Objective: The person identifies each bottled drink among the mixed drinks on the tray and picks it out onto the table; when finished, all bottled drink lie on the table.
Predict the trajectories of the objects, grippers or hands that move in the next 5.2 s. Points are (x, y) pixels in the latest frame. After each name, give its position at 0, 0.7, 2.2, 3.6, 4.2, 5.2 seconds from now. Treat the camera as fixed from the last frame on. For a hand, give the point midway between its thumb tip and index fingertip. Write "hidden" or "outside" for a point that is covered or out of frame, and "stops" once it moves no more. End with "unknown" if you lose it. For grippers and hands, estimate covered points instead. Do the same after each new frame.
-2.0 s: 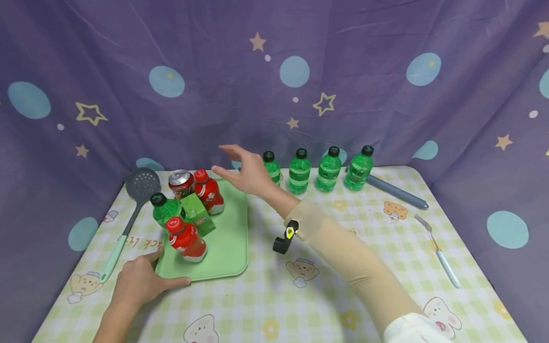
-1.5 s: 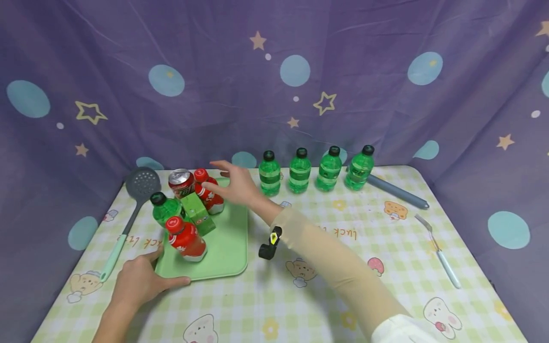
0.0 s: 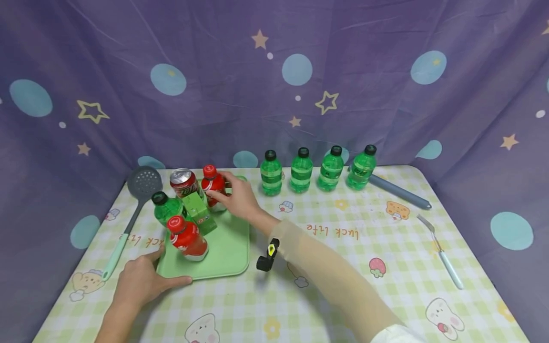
small red bottle with red cap: (214, 188) (240, 186) (272, 195) stops
right hand: (205, 181) (231, 180) (263, 187) (262, 176) (221, 176) (178, 232)

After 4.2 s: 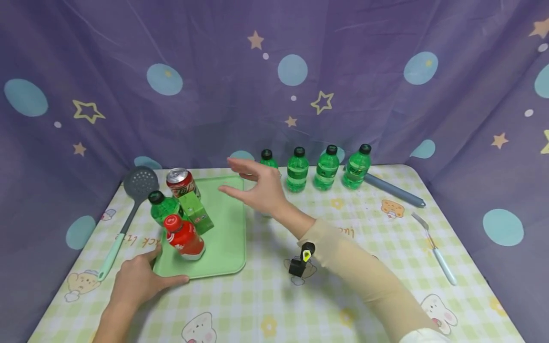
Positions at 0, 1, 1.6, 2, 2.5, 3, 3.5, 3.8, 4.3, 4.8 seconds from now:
small red bottle with red cap: (184, 238) (184, 238) (183, 237) (183, 236) (191, 225) (232, 199) (270, 183) (288, 181) (305, 179) (308, 185)
right hand: (218, 175) (174, 230) (169, 235) (168, 234) (177, 224) (219, 197) (260, 179) (278, 174) (297, 173) (300, 178)

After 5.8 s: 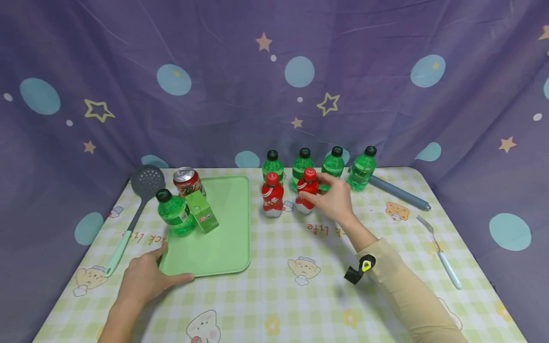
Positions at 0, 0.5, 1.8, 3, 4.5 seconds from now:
right hand: (299, 184) (301, 185) (253, 148) (157, 201) (155, 202)

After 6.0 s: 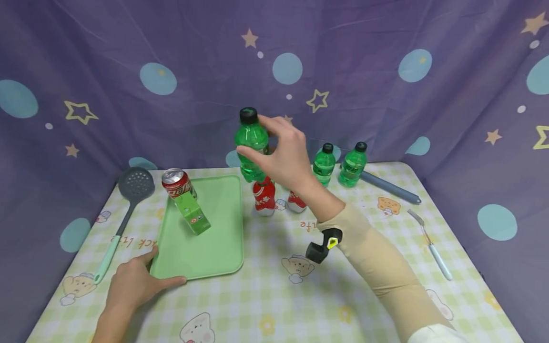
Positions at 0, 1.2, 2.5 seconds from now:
green bottle with black cap: (252, 146) (328, 138) (334, 181)
right hand: (239, 134) (319, 126) (327, 170)

